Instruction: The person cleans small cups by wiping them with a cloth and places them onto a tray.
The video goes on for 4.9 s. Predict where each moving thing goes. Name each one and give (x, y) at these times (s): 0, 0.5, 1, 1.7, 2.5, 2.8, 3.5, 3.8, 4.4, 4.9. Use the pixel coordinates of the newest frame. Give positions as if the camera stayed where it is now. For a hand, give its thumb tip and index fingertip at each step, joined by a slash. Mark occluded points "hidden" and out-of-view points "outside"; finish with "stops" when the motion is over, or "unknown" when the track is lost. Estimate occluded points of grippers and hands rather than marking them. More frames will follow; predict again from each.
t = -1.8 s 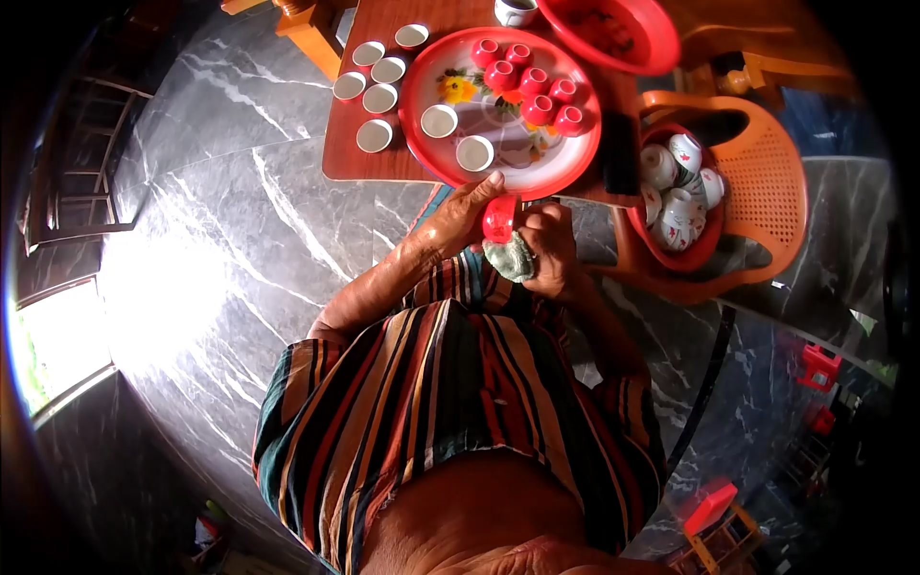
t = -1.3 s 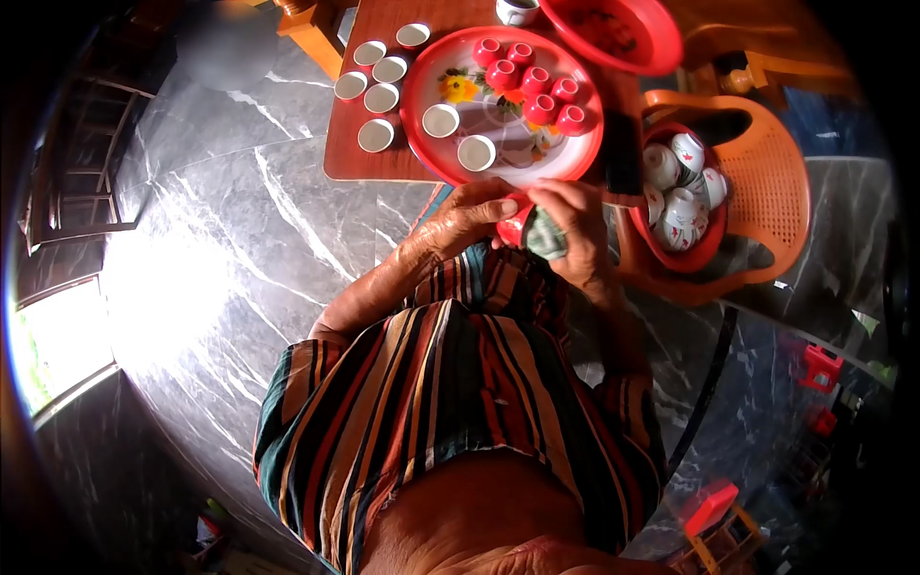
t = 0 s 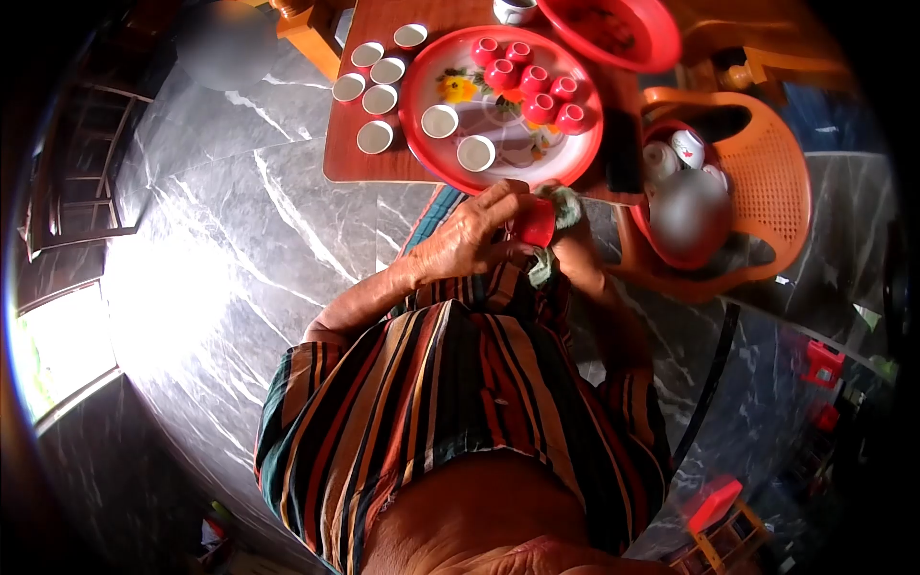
small red cup with white interior: (533, 223) (518, 221) (481, 197) (510, 247) (522, 223) (513, 228) (515, 213) (504, 233) (528, 221) (504, 231)
pale green cloth: (558, 223) (547, 243) (563, 205) (522, 223) (545, 217) (533, 219) (543, 214) (523, 237) (524, 265) (525, 239)
left hand: (525, 256)/(536, 204) (523, 247)/(526, 204) (462, 174)/(485, 173) (519, 217)/(528, 201) (516, 219)/(516, 201) (524, 227)/(520, 202) (511, 233)/(507, 202) (516, 245)/(516, 214) (519, 244)/(517, 194) (522, 257)/(526, 205)
right hand: (525, 219)/(536, 191) (530, 231)/(542, 205) (576, 227)/(579, 163) (513, 241)/(517, 182) (534, 221)/(542, 190) (519, 219)/(528, 190) (527, 218)/(538, 188) (512, 235)/(523, 206) (510, 238)/(510, 206) (520, 238)/(527, 207)

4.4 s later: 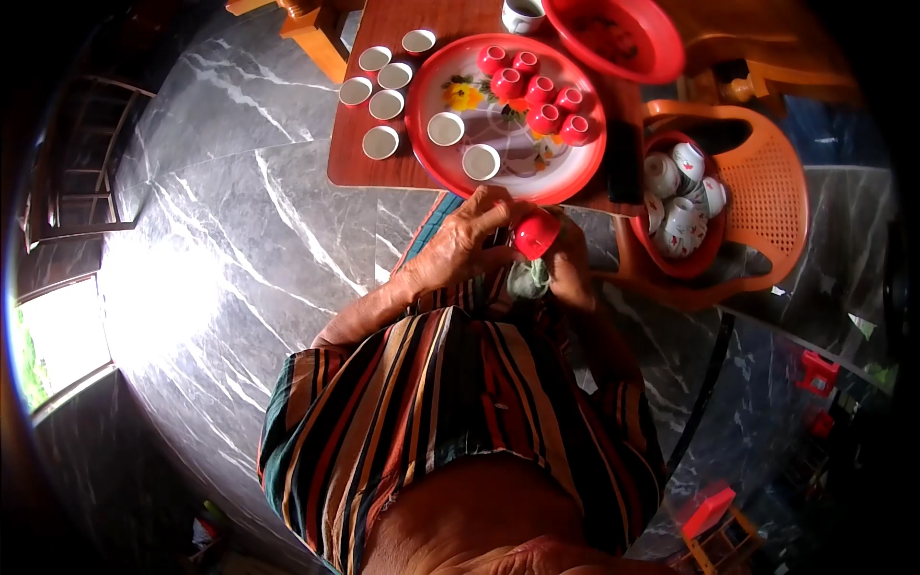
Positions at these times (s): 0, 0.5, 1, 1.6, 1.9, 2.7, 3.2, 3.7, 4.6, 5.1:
small red cup with white interior: (535, 234) (512, 244) (526, 242) (524, 232) (541, 233) (526, 221) (459, 90) (459, 95) (455, 88) hidden
pale green cloth: (529, 276) (532, 251) (521, 284) (543, 229) (525, 280) (519, 266) (546, 269) (552, 277) (555, 274) (545, 262)
left hand: (526, 257)/(525, 208) (530, 270)/(533, 218) (527, 284)/(526, 215) (534, 252)/(514, 215) (531, 259)/(540, 206) (525, 229)/(512, 198) (470, 97)/(460, 74) (471, 101)/(461, 78) (462, 103)/(451, 67) (487, 71)/(506, 44)
right hand: (516, 250)/(516, 218) (525, 250)/(535, 220) (512, 254)/(511, 224) (515, 231)/(529, 200) (519, 244)/(517, 220) (523, 232)/(523, 208) (575, 229)/(551, 225) (555, 261)/(536, 245) (566, 271)/(546, 251) (567, 260)/(547, 242)

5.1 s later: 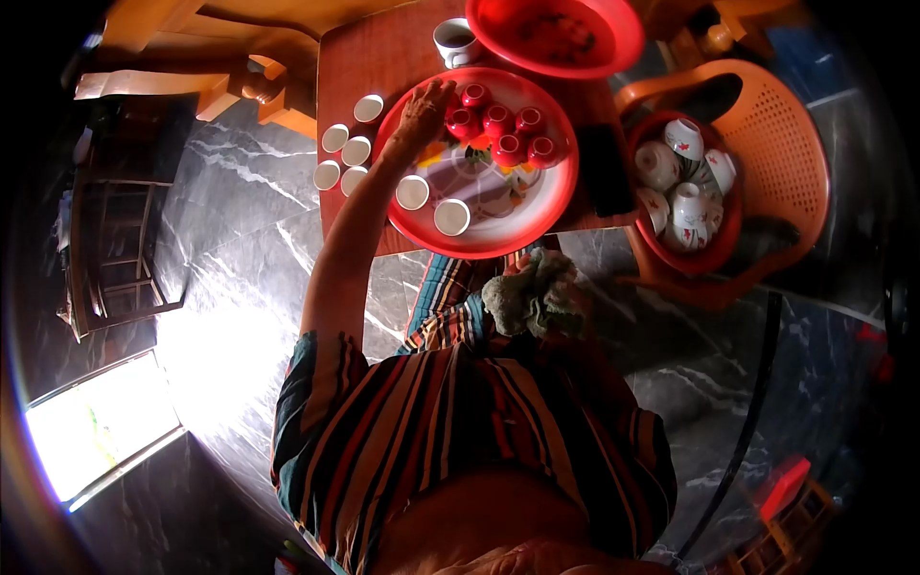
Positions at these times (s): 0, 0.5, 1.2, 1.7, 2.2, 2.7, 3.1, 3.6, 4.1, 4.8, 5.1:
small red cup with white interior: (447, 102) (428, 130) (519, 291) (524, 282) (517, 279) (518, 280) (505, 286) (513, 273) (494, 296) (497, 277) (490, 290)
pale green cloth: (532, 295) (529, 279) (535, 259) (536, 311) (531, 260) (541, 266) (518, 270) (522, 312) (505, 279) (513, 308) (499, 283)
left hand: (447, 117)/(454, 86) (405, 117)/(427, 119) (521, 267)/(510, 261) (535, 310)/(519, 265) (525, 279)/(503, 259) (512, 292)/(498, 257) (510, 289)/(491, 256) (513, 315)/(492, 251) (486, 274)/(492, 260) (508, 298)/(485, 256) (481, 253)/(503, 260)
right hand: (551, 289)/(532, 275) (554, 277)/(538, 258) (516, 269)/(529, 241) (517, 279)/(527, 246) (515, 265)/(527, 240) (511, 281)/(521, 246) (499, 278)/(510, 248) (513, 266)/(504, 248) (501, 287)/(494, 259) (498, 281)/(494, 256) (502, 273)/(501, 252)

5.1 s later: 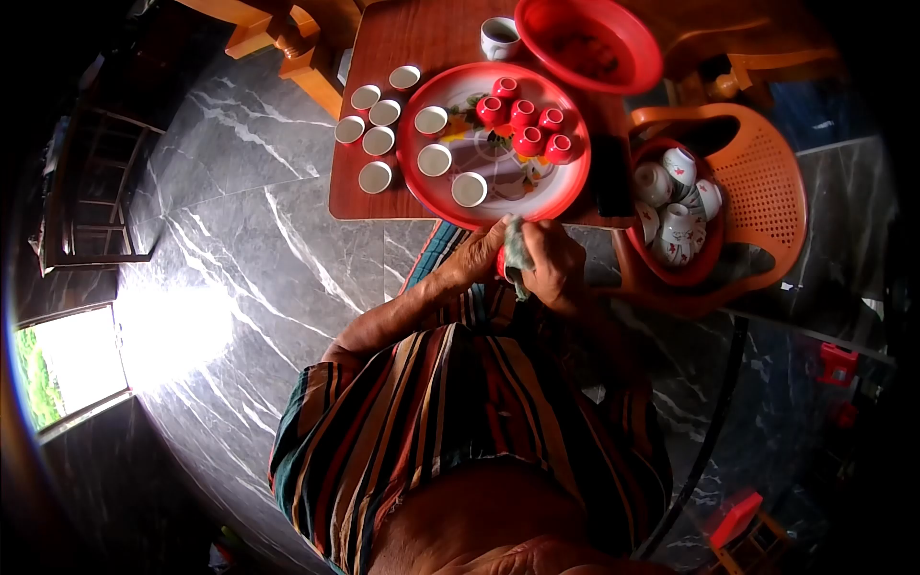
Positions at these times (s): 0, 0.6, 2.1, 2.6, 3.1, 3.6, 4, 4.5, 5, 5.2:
small red cup with white interior: (505, 262) (528, 245) (509, 249) (517, 233) (505, 261) (518, 238) (522, 243) (517, 231) (510, 249) (499, 263)
pale green cloth: (516, 254) (518, 293) (528, 242) (522, 272) (520, 250) (518, 273) (545, 231) (522, 257) (530, 233) (514, 250)
left hand: (505, 221)/(518, 236) (533, 275)/(522, 225) (508, 233)/(513, 232) (519, 262)/(512, 208) (504, 228)/(519, 250) (518, 264)/(510, 219) (511, 250)/(512, 222) (508, 260)/(504, 220) (506, 251)/(504, 239) (491, 224)/(509, 263)
right hand: (518, 247)/(524, 223) (518, 251)/(508, 232) (518, 236)/(531, 213) (505, 245)/(506, 219) (514, 252)/(523, 219) (516, 236)/(512, 217) (523, 236)/(538, 210) (509, 226)/(511, 206) (508, 243)/(523, 210) (503, 254)/(514, 223)

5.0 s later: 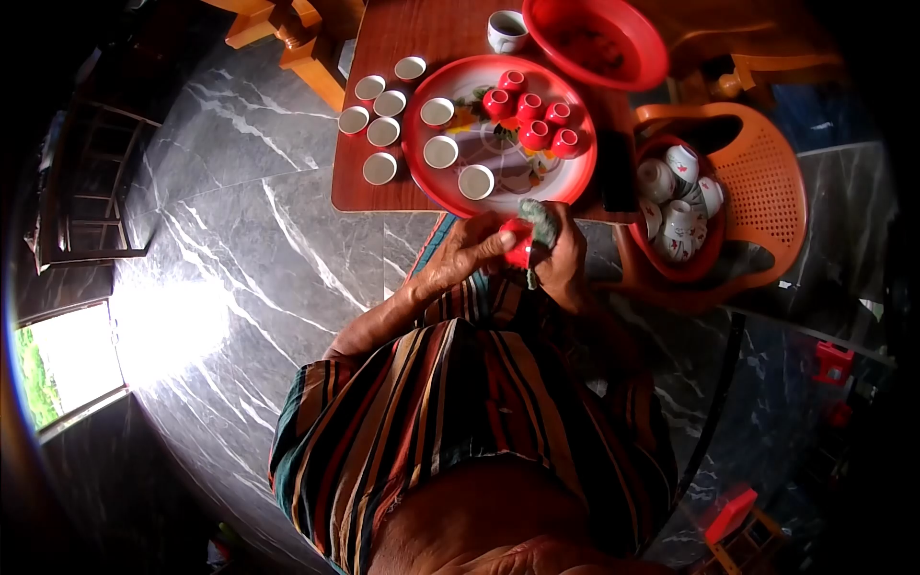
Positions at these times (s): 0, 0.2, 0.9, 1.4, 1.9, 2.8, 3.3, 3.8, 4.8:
small red cup with white interior: (517, 243) (506, 257) (506, 212) (497, 220) (503, 225) (510, 225) (517, 221) stops
pale green cloth: (539, 227) (522, 244) (549, 236) (537, 219) (519, 250) (530, 239) (536, 248) (546, 237) (532, 244)
left hand: (515, 245)/(511, 233) (498, 218)/(515, 257) (484, 201)/(508, 206) (510, 247)/(517, 205) (490, 198)/(506, 226) (506, 247)/(506, 204) (512, 241)/(510, 217) (515, 243)/(505, 202) (504, 229)/(508, 211)
right hand: (516, 237)/(532, 204) (511, 248)/(524, 217) (533, 246)/(550, 212) (531, 202)/(532, 189) (506, 260)/(518, 232) (533, 226)/(531, 213) (529, 241)/(537, 217) (544, 221)/(545, 206) (522, 236)/(535, 213)

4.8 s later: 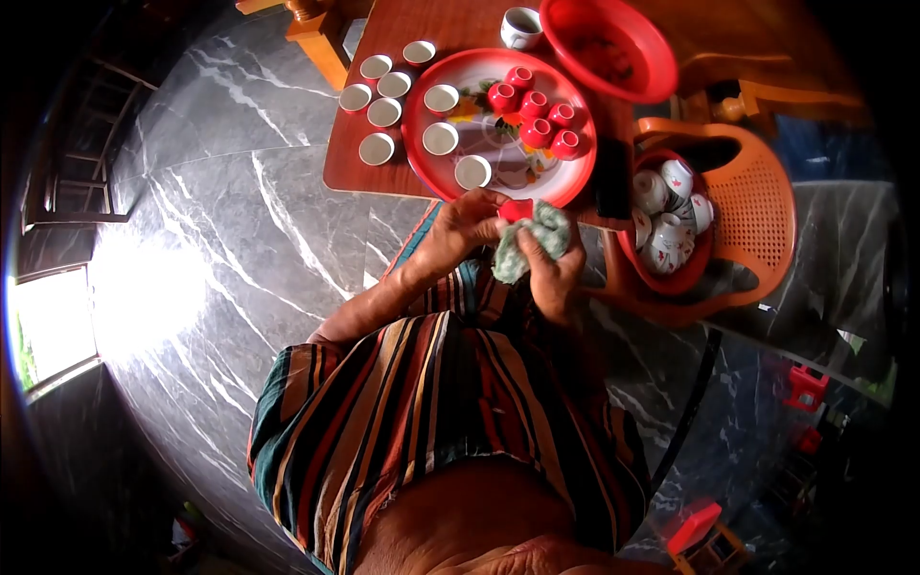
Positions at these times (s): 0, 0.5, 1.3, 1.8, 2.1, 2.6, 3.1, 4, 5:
small red cup with white interior: (515, 213) (516, 216) (516, 224) (509, 218) (501, 228) (503, 246) (500, 237) (496, 224) (507, 238)
pale green cloth: (530, 240) (538, 241) (533, 256) (533, 239) (509, 260) (539, 233) (510, 233) (521, 242) (527, 228)
left hand: (504, 223)/(508, 205) (505, 248)/(520, 205) (506, 235)/(513, 215) (504, 244)/(517, 206) (487, 202)/(512, 209) (499, 217)/(520, 221) (489, 193)/(512, 199) (487, 194)/(511, 199) (514, 259)/(506, 220)
right hand: (522, 231)/(536, 210) (533, 227)/(536, 210) (521, 247)/(540, 223) (525, 226)/(536, 205) (498, 263)/(522, 225) (532, 221)/(540, 205) (503, 236)/(521, 197) (511, 239)/(527, 208) (505, 237)/(514, 214)

